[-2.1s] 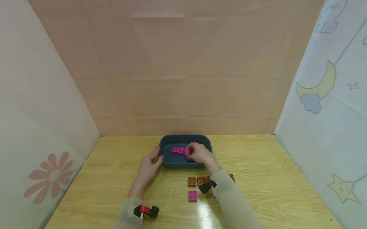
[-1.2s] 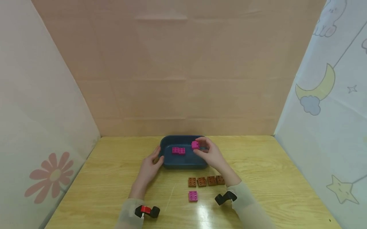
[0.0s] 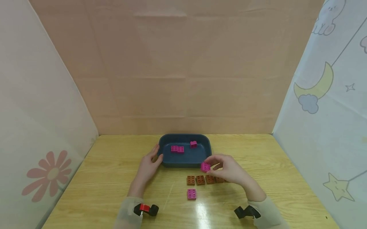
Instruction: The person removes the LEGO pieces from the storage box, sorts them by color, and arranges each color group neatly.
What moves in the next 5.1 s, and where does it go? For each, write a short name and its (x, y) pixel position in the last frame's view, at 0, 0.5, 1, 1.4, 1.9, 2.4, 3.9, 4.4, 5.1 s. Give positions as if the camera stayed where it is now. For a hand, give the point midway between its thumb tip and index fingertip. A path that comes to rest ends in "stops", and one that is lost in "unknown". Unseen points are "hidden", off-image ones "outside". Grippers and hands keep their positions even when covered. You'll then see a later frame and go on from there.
pink square LEGO brick: (205, 167) (206, 175) (204, 188) (203, 190) (203, 192) stops
right hand: (209, 170) (209, 180) (208, 191) (206, 195) (205, 196) (204, 197) (208, 181) (198, 153) (194, 141)

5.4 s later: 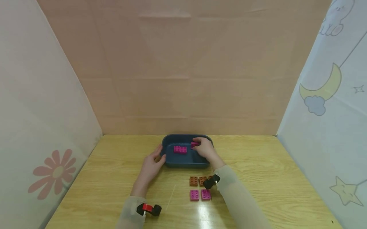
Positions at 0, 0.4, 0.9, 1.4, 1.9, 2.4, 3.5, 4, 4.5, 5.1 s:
pink square LEGO brick: (194, 144) (193, 145) (192, 147) (190, 148) (190, 149) (190, 147) (200, 147) (215, 164) (220, 176) (219, 186)
right hand: (195, 145) (193, 147) (192, 144) (192, 148) (192, 150) (191, 147) (201, 147) (218, 165) (222, 179) (221, 191)

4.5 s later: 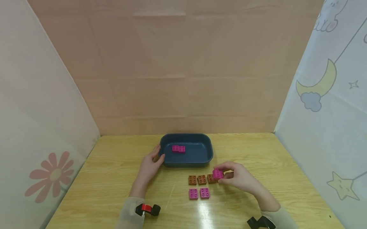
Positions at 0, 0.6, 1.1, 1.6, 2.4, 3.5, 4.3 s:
pink square LEGO brick: (218, 174) (217, 184) (217, 190) (216, 191) stops
right hand: (220, 177) (219, 189) (218, 194) (217, 196) (216, 196) (218, 189) (187, 147)

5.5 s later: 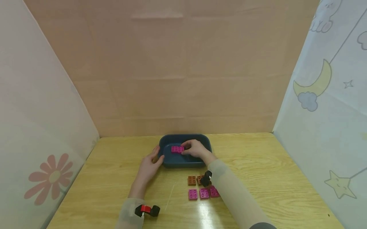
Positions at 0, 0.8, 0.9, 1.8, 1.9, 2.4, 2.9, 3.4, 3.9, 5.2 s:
pink square LEGO brick: (181, 149) (182, 148) (183, 147) (210, 159) (214, 163) (224, 176) (225, 183) (224, 188) stops
right hand: (183, 151) (184, 150) (185, 150) (214, 162) (218, 165) (228, 177) (229, 185) (228, 193) (228, 194) (192, 153)

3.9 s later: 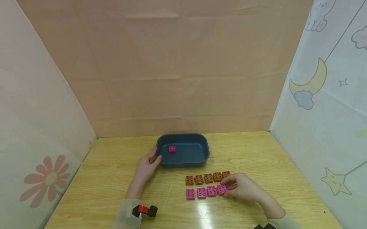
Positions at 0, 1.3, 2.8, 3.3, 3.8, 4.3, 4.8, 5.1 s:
pink square LEGO brick: (172, 149) (172, 149) (172, 149) (172, 149) (178, 145) (221, 170) (235, 181) (236, 185)
right hand: (226, 194) (190, 154) (175, 151) (175, 151) (181, 147) (225, 172) (239, 183) (240, 186)

